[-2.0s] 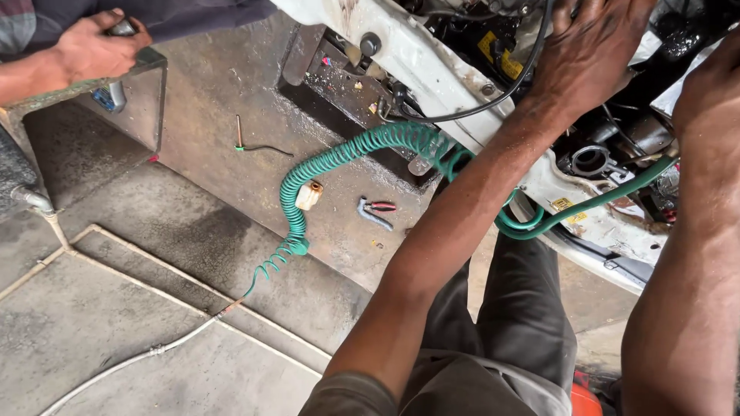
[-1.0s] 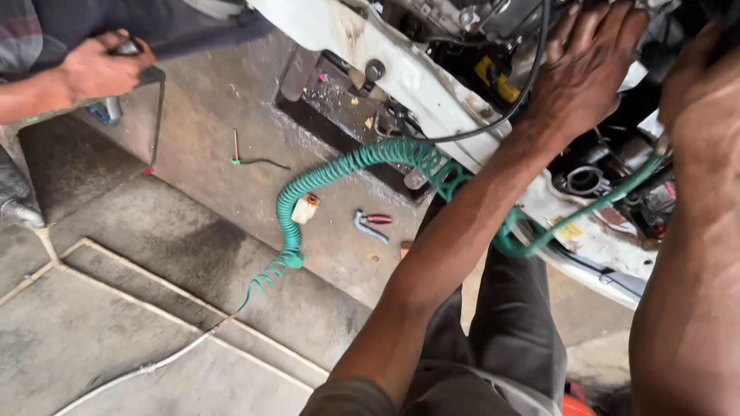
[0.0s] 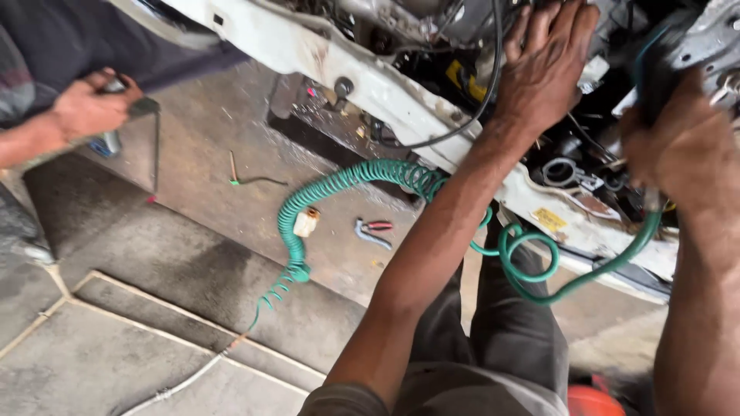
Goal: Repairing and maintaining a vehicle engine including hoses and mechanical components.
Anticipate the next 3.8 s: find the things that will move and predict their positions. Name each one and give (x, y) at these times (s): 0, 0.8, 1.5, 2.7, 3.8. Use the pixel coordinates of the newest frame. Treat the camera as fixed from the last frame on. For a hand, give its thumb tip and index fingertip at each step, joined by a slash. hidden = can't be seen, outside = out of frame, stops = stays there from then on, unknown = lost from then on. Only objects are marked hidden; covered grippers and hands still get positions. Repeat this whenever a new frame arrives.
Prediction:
black and teal air blow gun: (659, 75) (736, 92) outside (721, 158) (710, 201)
green coiled air hose: (387, 170) (429, 163) (632, 233) (626, 212) (578, 246)
crumpled translucent plastic bag: (592, 72) (596, 61) (569, 66) (623, 42) (632, 148)
left hand: (558, 65)/(588, 9) (558, 76)/(579, 30) (555, 64)/(553, 34) (592, 63)/(618, 16) (606, 125)/(666, 91)
right hand: (636, 107)/(679, 102) (671, 96)/(685, 101) (722, 110)/(733, 119) (706, 193)/(719, 165) (707, 202)/(659, 203)

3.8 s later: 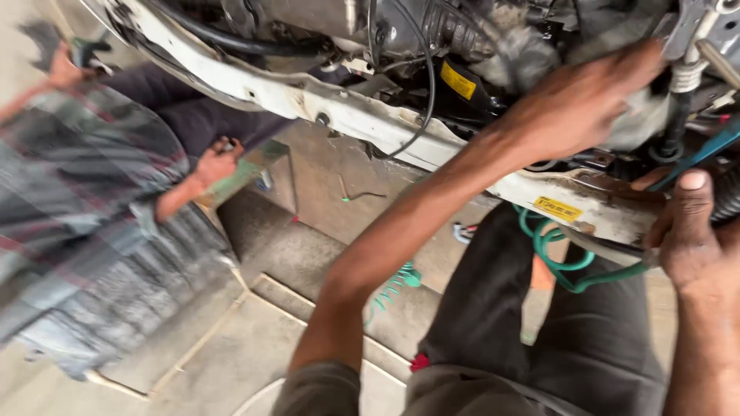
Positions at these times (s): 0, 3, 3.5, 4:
black and teal air blow gun: (717, 173) (569, 56) (640, 82) (649, 124)
green coiled air hose: (543, 240) (414, 185) (408, 175) (391, 177)
right hand: (689, 177)/(662, 182) (543, 106)/(577, 82) (613, 105)/(625, 82) (632, 117)/(627, 107)

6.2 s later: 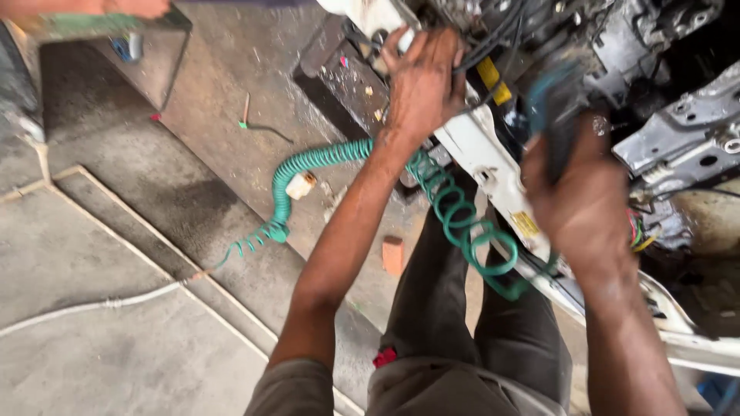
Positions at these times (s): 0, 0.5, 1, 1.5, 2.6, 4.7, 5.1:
black and teal air blow gun: (558, 116) (616, 35) outside hidden outside hidden outside
green coiled air hose: (353, 150) (357, 149) (334, 152) (319, 147) (301, 139) (319, 136) (350, 136)
bunch of black cables: (486, 49) (483, 48) (492, 42) (492, 43) (489, 40) (470, 63) (491, 41)
left hand: (452, 71)/(453, 50) (468, 65)/(452, 58) (483, 64)/(452, 52) (483, 67)/(452, 37) (478, 67)/(449, 38) (479, 65)/(453, 38) (483, 72)/(454, 44)
right hand: (544, 146)/(572, 113) (605, 56)/(647, 8) outside outside/(566, 6) (512, 6)/outside outside (642, 5)/(635, 24)

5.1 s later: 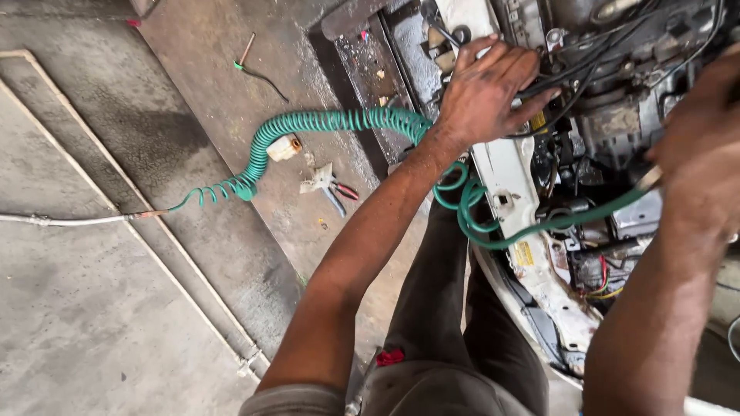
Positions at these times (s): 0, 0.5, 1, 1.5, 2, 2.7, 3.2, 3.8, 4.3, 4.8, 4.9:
black and teal air blow gun: (732, 90) outside (596, 203) outside (692, 185) (708, 134) (719, 158) (667, 169) (641, 177) (657, 178) (665, 179)
green coiled air hose: (376, 118) (388, 121) (419, 128) (422, 129) (418, 130) (417, 115) (413, 119) (397, 116) (388, 117) stops
bunch of black cables: (567, 73) (569, 76) (568, 71) (568, 62) (568, 67) (574, 71) (561, 74) (555, 80) (555, 78) (556, 77) (551, 79)
left hand: (552, 101)/(532, 64) (556, 93)/(529, 74) (557, 89)/(525, 82) (554, 79)/(526, 74) (549, 80)/(520, 78) (563, 81)/(533, 80) (558, 82)/(528, 81) (548, 87)/(525, 75) (550, 88)/(527, 72) (548, 87)/(525, 75) (543, 89)/(518, 80)
right hand: (695, 86)/(680, 101) (735, 127)/(701, 152) (557, 220)/(581, 211) (704, 166)/(725, 151) (667, 197)/(682, 187) (676, 148)/(705, 147) (679, 182)/(703, 183) (634, 188)/(653, 193) (604, 212)/(634, 209) (618, 211)/(667, 203) (620, 213)/(668, 207)

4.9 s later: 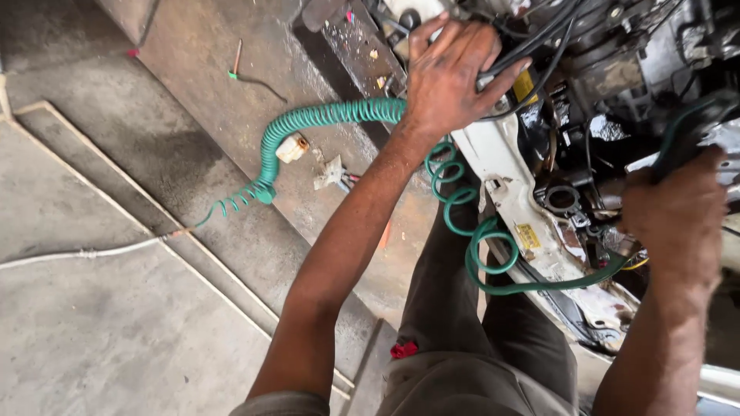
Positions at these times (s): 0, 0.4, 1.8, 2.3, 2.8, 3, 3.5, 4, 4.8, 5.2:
black and teal air blow gun: (684, 136) (673, 140) (623, 211) (659, 156) (656, 157) (655, 154) outside (695, 131) (602, 145) (605, 154)
green coiled air hose: (364, 111) (371, 114) (338, 121) (370, 97) (374, 87) (376, 87) (390, 89) (373, 113) (344, 149) (321, 151)
left hand: (520, 61)/(490, 57) (525, 61)/(494, 44) (499, 71)/(491, 59) (498, 65)/(489, 59) (499, 60)/(479, 71) (498, 60)/(480, 69) (495, 54)/(485, 59) (490, 62)/(495, 47) (503, 71)/(503, 47) (506, 69)/(505, 41)
right hand: (634, 182)/(693, 168) (635, 182)/(683, 166) (577, 222)/(625, 204) (612, 172)/(655, 164) (613, 167)/(653, 169) (611, 165)/(654, 168) (696, 122)/outside (662, 181)/(719, 161) (577, 187)/(629, 159) (608, 225)/(631, 215)

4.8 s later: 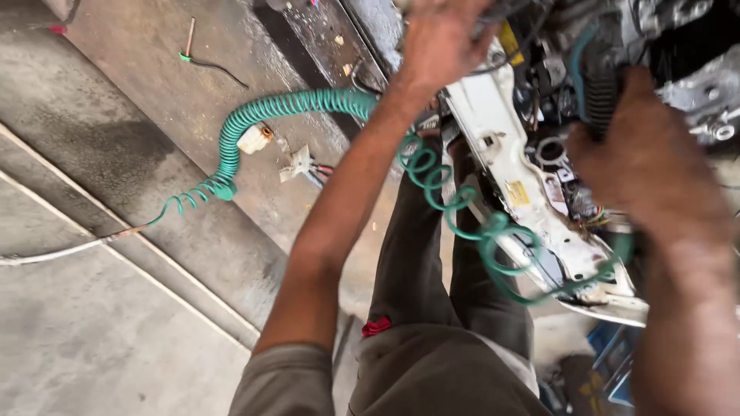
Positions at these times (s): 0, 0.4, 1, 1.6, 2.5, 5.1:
black and teal air blow gun: (598, 81) (588, 103) (633, 128) (608, 141) (622, 103) (628, 276)
green coiled air hose: (341, 101) (305, 120) (339, 91) (369, 62) (375, 46) (337, 107)
bunch of black cables: (509, 12) outside outside outside outside hidden
left hand: (491, 30)/(494, 2) (495, 27)/outside (486, 28)/outside (483, 7)/outside (482, 9)/outside unknown
right hand: (576, 123)/(620, 94) (594, 170)/(613, 159) (610, 178)/(636, 175) (591, 170)/(627, 141) (608, 138)/(623, 118) (607, 316)/(650, 302)

